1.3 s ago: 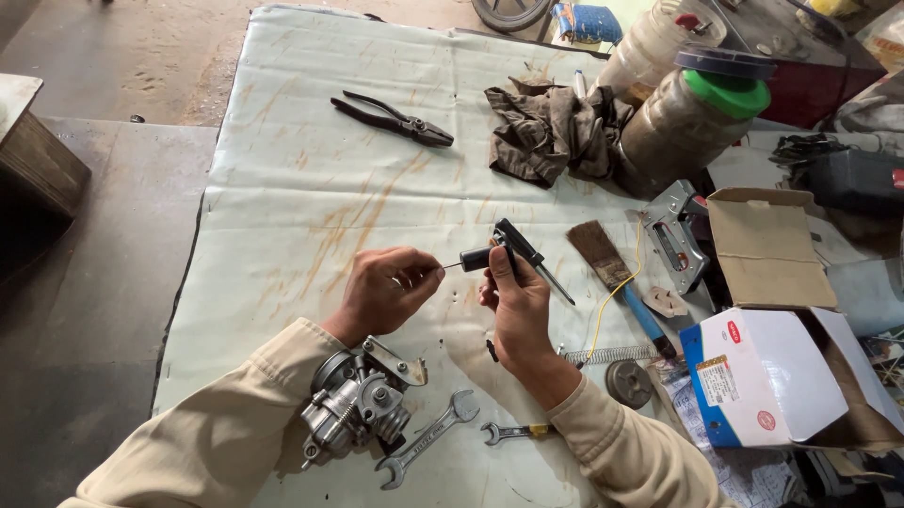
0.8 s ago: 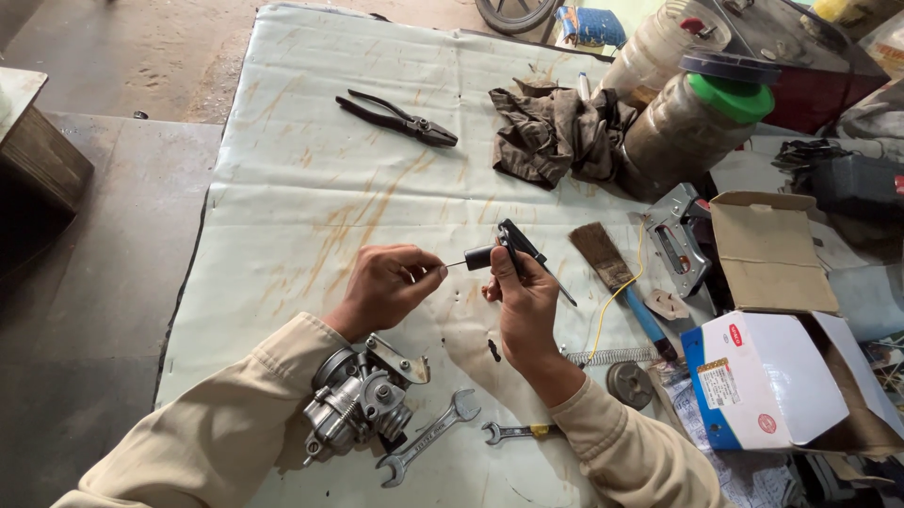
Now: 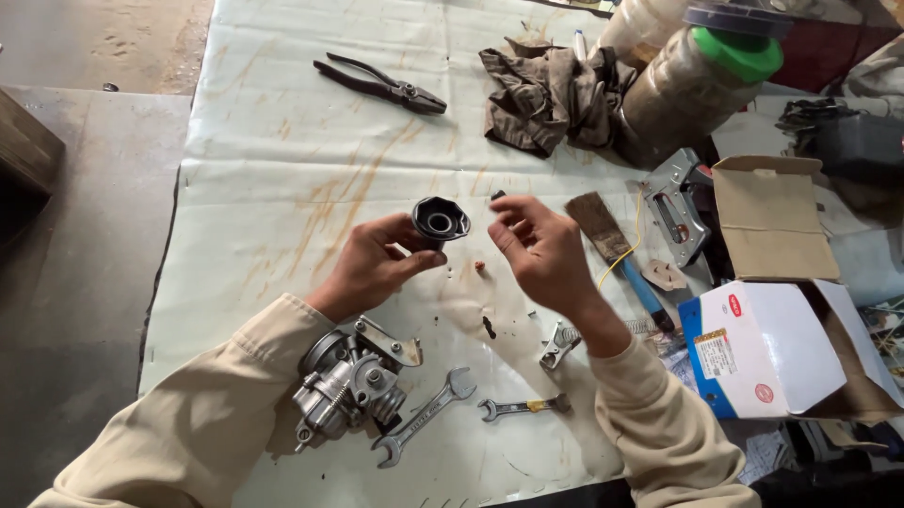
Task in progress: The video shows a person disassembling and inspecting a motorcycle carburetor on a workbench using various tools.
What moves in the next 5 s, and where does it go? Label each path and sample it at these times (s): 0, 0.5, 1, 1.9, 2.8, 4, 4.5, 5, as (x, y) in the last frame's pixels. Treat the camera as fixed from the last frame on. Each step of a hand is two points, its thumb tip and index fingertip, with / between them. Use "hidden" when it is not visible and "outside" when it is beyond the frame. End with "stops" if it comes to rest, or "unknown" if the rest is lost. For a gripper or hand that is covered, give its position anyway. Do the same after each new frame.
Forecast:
black carburetor slide with diaphragm and needle: (439, 223) (435, 241) (427, 246) (430, 237) (411, 261) (353, 219) (348, 227) (351, 228)
black-handled screwdriver: (503, 202) (503, 202) (503, 202) (503, 202) (503, 202) (479, 251) (449, 273) (452, 275)
small orange needle retainer: (480, 265) (475, 255) (470, 245) (469, 243) (455, 248) (399, 203) stops
left hand: (440, 259)/(435, 244) (424, 246)/(424, 215) (423, 250)/(423, 220) (421, 245)/(419, 214) (423, 258)/(426, 226) (397, 212)/(401, 205) (394, 207)/(401, 197) (396, 208)/(401, 197)
right hand: (492, 229)/(493, 209) (479, 267)/(474, 255) (482, 250)/(474, 239) (478, 247)/(471, 235) (465, 251)/(460, 243) (471, 264)/(467, 240) (449, 294)/(432, 256) (448, 295)/(429, 256)

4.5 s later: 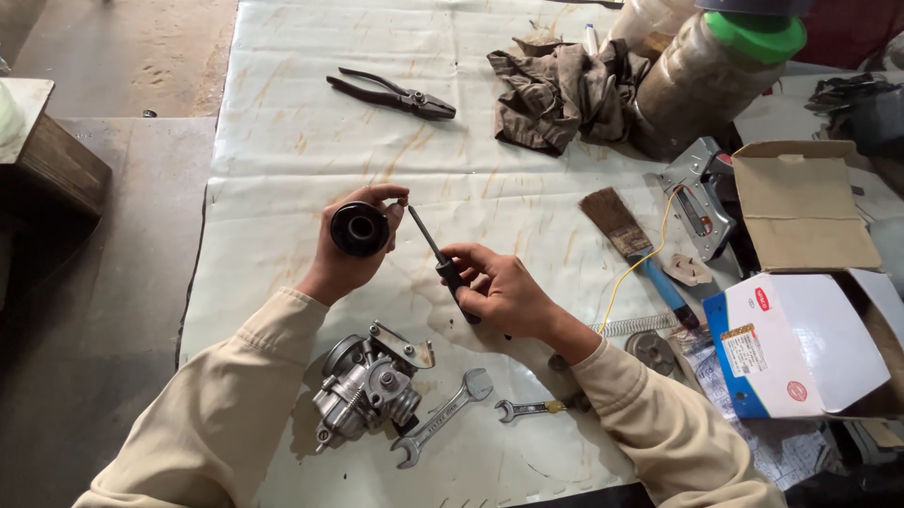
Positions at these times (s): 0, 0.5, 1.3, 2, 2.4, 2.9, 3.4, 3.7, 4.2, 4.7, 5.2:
black carburetor slide with diaphragm and needle: (359, 229) (362, 229) (363, 227) (355, 224) (356, 224) (364, 226) (355, 184) (327, 135) (370, 149) (376, 114) (415, 129)
black-handled screwdriver: (444, 262) (446, 264) (452, 264) (452, 266) (463, 267) (473, 266) (472, 263) (484, 270) (495, 276) (488, 267) (478, 267)
small orange needle retainer: (403, 200) (404, 201) (404, 201) (403, 202) (409, 199) (416, 196) (429, 190) (432, 185) (434, 183) (433, 178) (427, 176)
left hand: (402, 208)/(409, 197) (404, 208)/(409, 198) (406, 207)/(408, 201) (402, 207)/(408, 200) (406, 209)/(413, 195) (418, 211)/(422, 180) (362, 184)/(358, 151) (311, 148)/(340, 116) (354, 126)/(372, 87) (376, 80)/(325, 6) (419, 84)/(387, 51)
right hand: (461, 291)/(443, 254) (459, 292)/(440, 255) (459, 292)/(441, 248) (456, 291)/(438, 247) (454, 288)/(440, 243) (454, 282)/(444, 242) (451, 279)/(447, 242) (451, 277)/(449, 240) (451, 276)/(450, 237) stops

